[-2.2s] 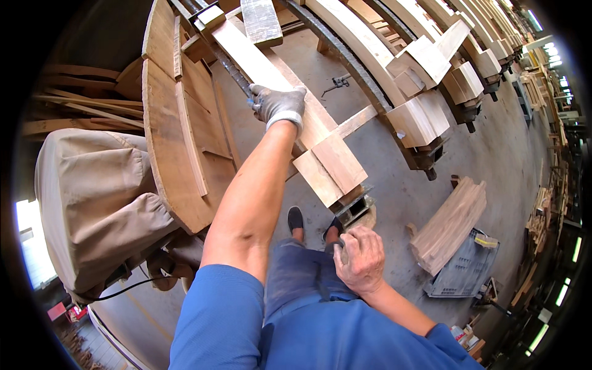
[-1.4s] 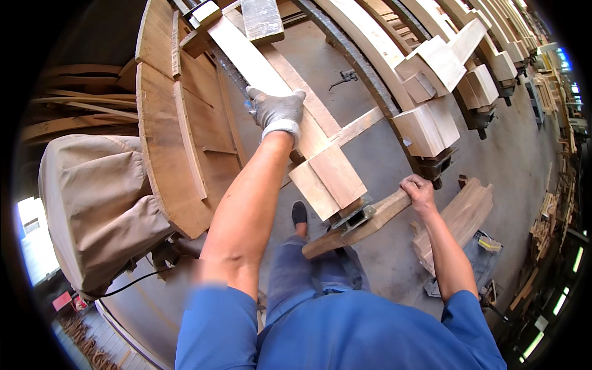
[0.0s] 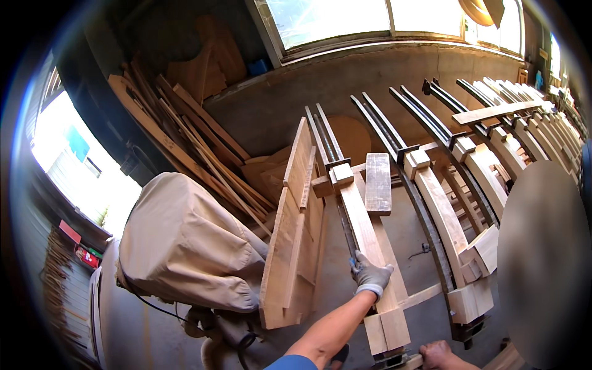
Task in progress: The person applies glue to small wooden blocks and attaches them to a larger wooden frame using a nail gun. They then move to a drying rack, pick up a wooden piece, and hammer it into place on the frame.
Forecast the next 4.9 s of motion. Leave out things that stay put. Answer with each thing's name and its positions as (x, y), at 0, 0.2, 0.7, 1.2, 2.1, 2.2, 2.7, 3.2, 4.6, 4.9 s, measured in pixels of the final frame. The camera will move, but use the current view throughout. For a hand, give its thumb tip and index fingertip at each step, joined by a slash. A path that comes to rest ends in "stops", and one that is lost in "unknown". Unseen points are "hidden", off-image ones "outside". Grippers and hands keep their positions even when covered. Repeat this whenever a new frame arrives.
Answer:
wooden clamp wrench with square hole: (407, 364) (404, 366) (390, 366) (388, 361) (368, 357) outside outside outside (526, 324) (537, 318)
curved wooden leg with tenon and block ends: (487, 247) (487, 247) (487, 247) (487, 247) (487, 247) (487, 247) (487, 247) (487, 247) (537, 180) (565, 227)
left hand: (389, 266)/(354, 253) (385, 267)/(353, 254) (386, 262)/(350, 249) (387, 264)/(351, 249) (439, 338)/(442, 317) (443, 355)/(448, 340) outside/(452, 366) (514, 317)/(519, 302) (554, 212)/(553, 191) (574, 247)/(566, 234)
right hand: (421, 365)/(424, 355) (416, 368)/(420, 355) (414, 362)/(417, 351) (425, 365)/(436, 349) (401, 350)/(397, 346) (401, 354)/(398, 350) outside outside (523, 335)/(521, 340) (535, 326)/(531, 331)

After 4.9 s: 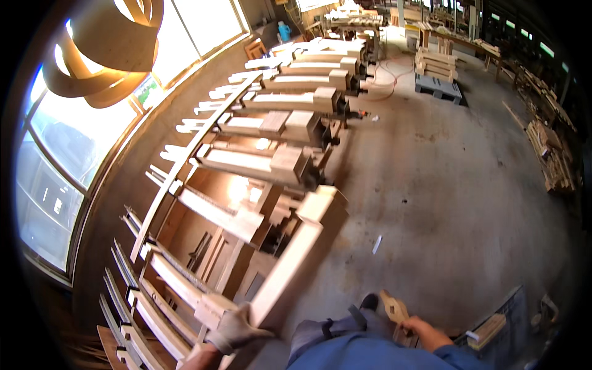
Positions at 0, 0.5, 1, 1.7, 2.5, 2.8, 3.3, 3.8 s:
wooden clamp wrench with square hole: (396, 312) (423, 274) (411, 185) (362, 132) (363, 134) (363, 131) (358, 133) hidden
curved wooden leg with tenon and block ends: (285, 268) (356, 226) (355, 167) (326, 151) (310, 151) (312, 148) (323, 141) (361, 120)
left hand: (273, 336)/(252, 317) (347, 276)/(330, 270) (359, 207)/(343, 207) (364, 173)/(347, 182) (340, 169)/(326, 178) (340, 165)/(326, 175) (348, 158)/(333, 167) (377, 142)/(363, 143)
right hand: (395, 328)/(400, 326) (421, 280)/(420, 285) (416, 203)/(418, 206) (359, 142)/(362, 149) (351, 140)/(356, 148) (350, 146)/(358, 151) (353, 153)/(360, 156) (415, 168)/(418, 173)

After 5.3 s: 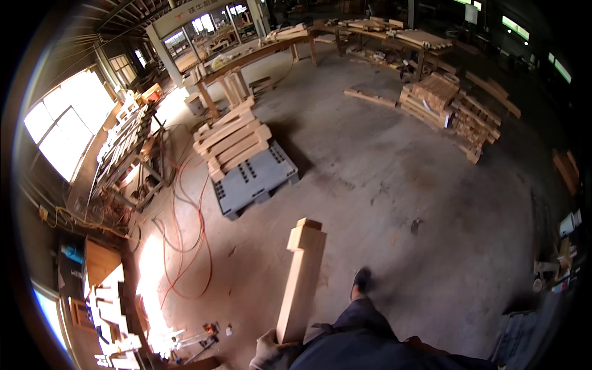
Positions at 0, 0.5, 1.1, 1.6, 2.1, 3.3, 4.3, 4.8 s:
curved wooden leg with tenon and block ends: (300, 287) (313, 201) (317, 127) (307, 94) (295, 73) (298, 43) (294, 39) (287, 33)
left hand: (297, 344)/(284, 333) (315, 252)/(300, 250) (313, 156)/(303, 162) (311, 106)/(301, 116) (297, 82)/(291, 91) (294, 50)/(290, 55) (295, 41)/(296, 40) (284, 39)/(286, 37)
right hand: (397, 341)/(397, 341) (394, 193)/(396, 196) (402, 212)/(404, 214) (385, 125)/(386, 126) (361, 107)/(363, 108) (315, 40)/(315, 44) (329, 41)/(332, 47) (312, 33)/(313, 37)

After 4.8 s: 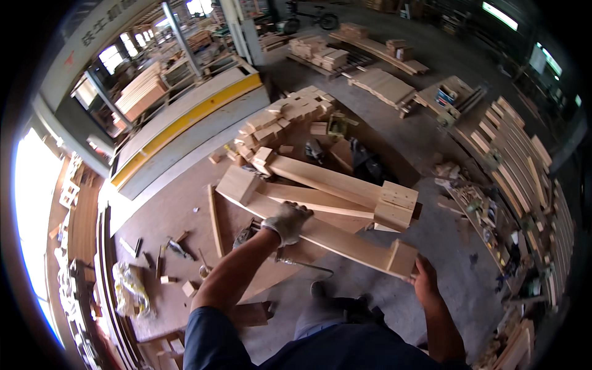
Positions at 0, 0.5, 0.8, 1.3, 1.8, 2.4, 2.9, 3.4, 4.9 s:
curved wooden leg with tenon and block ends: (319, 231) (319, 194) (322, 194) (316, 182) stops
left hand: (298, 236)/(309, 214) (303, 207)/(312, 182) (306, 205)/(314, 183) (314, 222)/(309, 196) (296, 347)/(287, 345) (321, 341)/(311, 338) (316, 361)/(314, 358) (295, 359)/(286, 357) outside
right hand: (420, 258)/(412, 255) (422, 193)/(426, 196) (419, 202)/(422, 209) (410, 229)/(419, 226) (401, 224)/(408, 215) (396, 247)/(397, 251) outside outside outside

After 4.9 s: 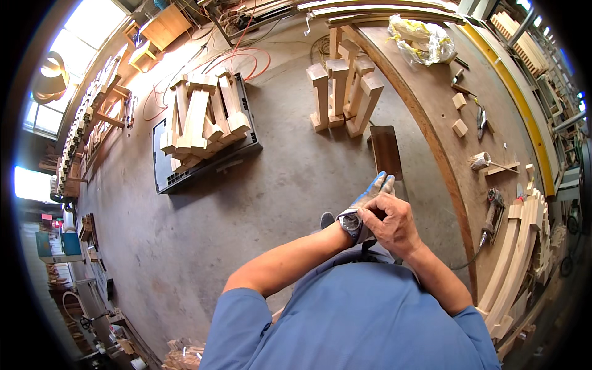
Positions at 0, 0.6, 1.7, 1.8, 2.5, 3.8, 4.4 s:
wooden leg with square block end: (365, 104) (365, 104) (363, 103) (365, 103) (367, 95) (422, 121) (423, 119)
left hand: (381, 211)/(388, 192) (362, 165)/(357, 165) (360, 104)/(353, 109) (362, 103)/(355, 108) (360, 96)/(358, 97) (411, 120)/(406, 122) (407, 127)/(403, 126)
right hand: (363, 212)/(368, 211) (334, 200)/(346, 197) (424, 166)/(442, 142) unknown

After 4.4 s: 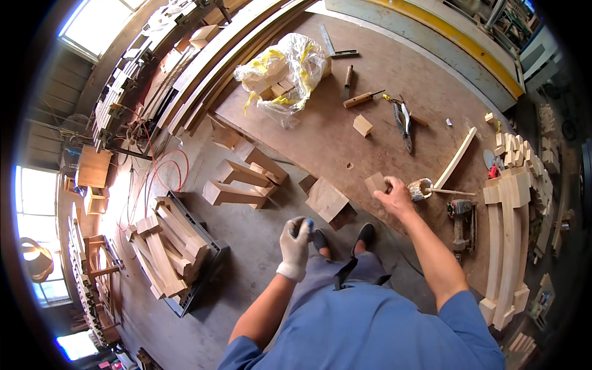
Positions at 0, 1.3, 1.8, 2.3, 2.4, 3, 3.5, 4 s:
small wooden block: (376, 184) (398, 199) (394, 198) (399, 194) (399, 194) (402, 190) (409, 193) (404, 188)
long wooden glue brush: (450, 191) (453, 191) (446, 184) (448, 183) (446, 183) (463, 190) (456, 193) (459, 202)
left hand: (311, 224)/(310, 219) (382, 198)/(392, 202) (378, 194)/(390, 200) (380, 189)/(394, 194) (380, 188)/(394, 193) (383, 185)/(400, 191) (388, 184)/(407, 193) (383, 181)/(403, 188)
right hand: (377, 195)/(382, 183) (446, 187)/(442, 190) (444, 180)/(439, 184) (443, 178)/(439, 182) (442, 178)/(438, 182) (474, 185)/(463, 190) (465, 191)/(455, 194) (461, 204)/(455, 204)

